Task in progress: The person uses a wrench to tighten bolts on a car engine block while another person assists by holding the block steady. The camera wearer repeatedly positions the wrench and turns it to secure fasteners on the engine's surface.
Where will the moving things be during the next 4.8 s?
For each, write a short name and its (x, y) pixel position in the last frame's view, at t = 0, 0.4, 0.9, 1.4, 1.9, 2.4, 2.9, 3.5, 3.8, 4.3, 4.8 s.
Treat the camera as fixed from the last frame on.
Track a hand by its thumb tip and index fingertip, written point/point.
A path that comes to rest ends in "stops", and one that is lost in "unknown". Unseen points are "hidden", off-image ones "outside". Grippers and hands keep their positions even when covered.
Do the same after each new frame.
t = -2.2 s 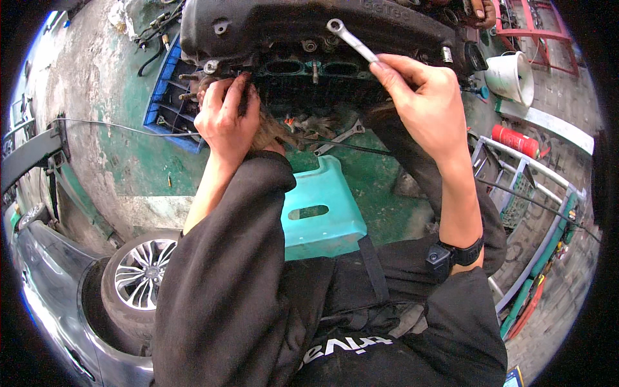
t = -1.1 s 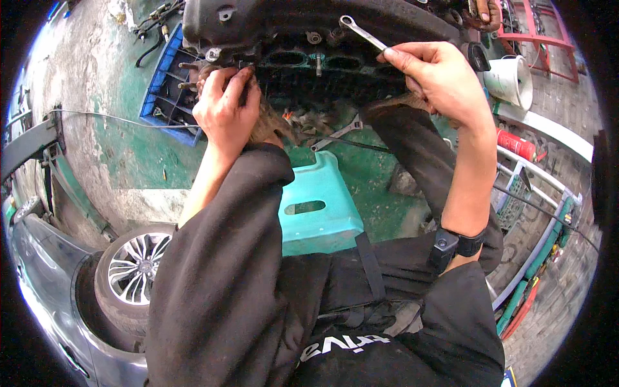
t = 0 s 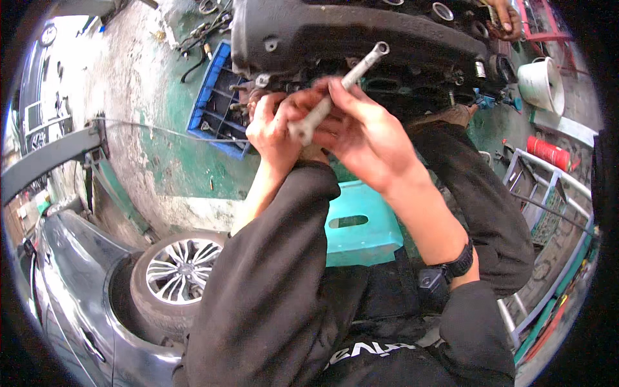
silver combination wrench: (342, 87) (405, 89) (417, 69) (323, 62) (361, 96) (412, 71) (419, 66) (350, 89) (308, 29) (411, 97) (414, 77)
right hand: (341, 81)/(317, 84) (417, 101)/(415, 96) (429, 76)/(425, 73) (318, 52)/(296, 58) (358, 127)/(356, 135) (425, 80)/(423, 83) (431, 75)/(427, 75) (335, 85)/(318, 100) (298, 21)/(258, 30) (421, 105)/(416, 106) (426, 83)/(419, 92)

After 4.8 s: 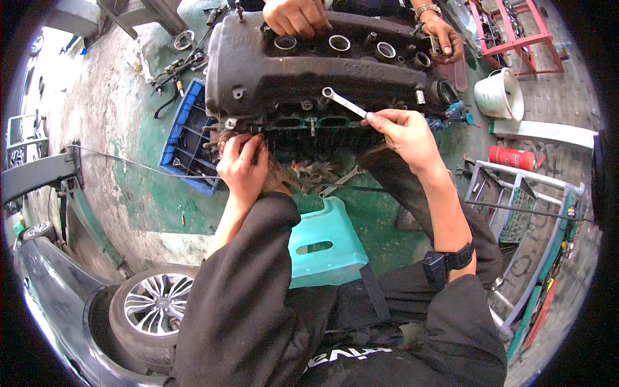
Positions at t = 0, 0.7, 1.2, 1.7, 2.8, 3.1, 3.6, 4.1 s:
silver combination wrench: (360, 112) (235, 173) (364, 131) (361, 113) (250, 99) (343, 129) (361, 107) (342, 128)
right hand: (370, 117)/(365, 125) (238, 178)/(229, 186) (366, 144)/(360, 142) (368, 119)/(366, 122) (240, 119)/(217, 126) (354, 133)/(351, 132) (373, 113)/(372, 110) (340, 133)/(336, 153)

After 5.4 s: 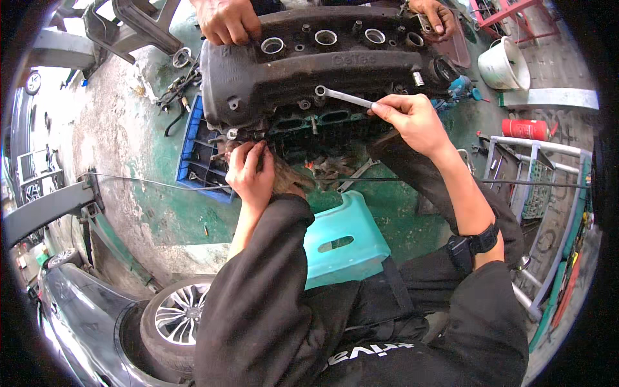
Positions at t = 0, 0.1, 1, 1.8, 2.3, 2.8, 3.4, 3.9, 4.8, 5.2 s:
silver combination wrench: (360, 102) (360, 101) (363, 97) (282, 120) (284, 139) (360, 99) (350, 127) (276, 79) (366, 101) (367, 91)
right hand: (376, 107)/(375, 111) (375, 103)/(375, 114) (375, 101)/(376, 114) (268, 119)/(253, 132) (293, 149)/(294, 151) (373, 103)/(367, 104) (349, 136)/(350, 151) (258, 75)/(231, 77) (380, 100)/(383, 110) (386, 91)/(388, 104)

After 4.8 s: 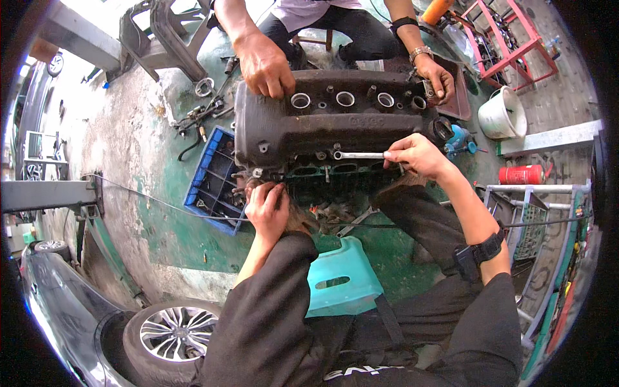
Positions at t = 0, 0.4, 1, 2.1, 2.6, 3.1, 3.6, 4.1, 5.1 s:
silver combination wrench: (373, 156) (375, 148) (373, 154) (311, 171) (308, 180) (367, 152) (371, 152) (377, 155) (389, 162)
left hand: (281, 192)/(279, 186) (285, 192)/(283, 184) (275, 166)/(254, 158) (280, 190)/(263, 179) (270, 183)/(260, 177) (271, 183)/(262, 175) (271, 182)/(262, 177) (275, 175)/(262, 171) (272, 181)/(265, 180)
right hand: (385, 156)/(387, 165) (391, 149)/(391, 159) (388, 157)/(389, 174) (287, 183)/(273, 192) (323, 195)/(322, 195) (380, 155)/(383, 170) (384, 153)/(389, 169) (381, 168)/(381, 187) (401, 168)/(393, 173)

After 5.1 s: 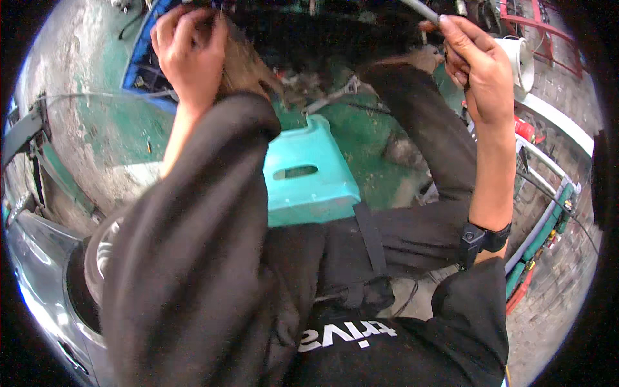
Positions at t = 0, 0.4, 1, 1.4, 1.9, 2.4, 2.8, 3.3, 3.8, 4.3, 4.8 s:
silver combination wrench: (424, 10) (399, 1) (389, 6) outside (271, 8) outside outside (386, 9) outside (361, 24) outside
left hand: (217, 19)/(205, 15) (217, 26)/(208, 18) (216, 27)/(206, 20) (210, 30)/(200, 23) (210, 28)/(201, 23) (214, 29)/(205, 21) (215, 29)/(205, 23) (213, 30)/(203, 24) (207, 29)/(186, 13) (207, 35)/(198, 30) (211, 32)/(202, 26)
right hand: (444, 24)/(425, 29) (438, 18)/(419, 24) (407, 22)/(387, 41) outside (296, 62)/(279, 70) (440, 11)/(418, 20) (434, 1)/(422, 17) (400, 27)/(390, 53) outside (386, 41)/(374, 64) (429, 10)/(413, 28)

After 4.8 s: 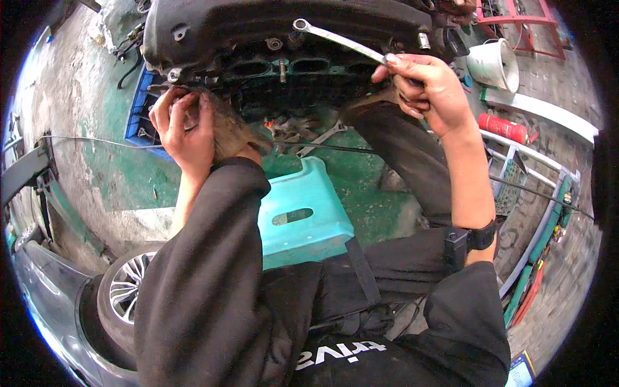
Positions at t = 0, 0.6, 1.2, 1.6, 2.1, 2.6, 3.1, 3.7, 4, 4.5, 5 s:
silver combination wrench: (360, 48) (235, 48) (226, 107) (342, 69) (351, 61) (361, 38) (353, 59) (258, 41) (329, 59) (365, 39) (362, 49)
left hand: (201, 100)/(192, 97) (201, 104)/(187, 92) (199, 100)/(192, 98) (202, 100)/(193, 97) (203, 101)/(195, 96) (202, 101)/(194, 96) (203, 102)/(194, 98) (203, 107)/(195, 99) (207, 99)/(179, 87) (182, 75)/(171, 76) (177, 74)/(171, 77)
right hand: (391, 58)/(378, 79) (199, 51)/(178, 69) (219, 145)/(214, 168) (369, 88)/(352, 99) (379, 80)/(357, 94) (396, 49)/(383, 63) (371, 77)/(370, 100) (212, 75)/(187, 96) (344, 82)/(341, 103) (399, 52)/(395, 73) (392, 62)/(393, 90)

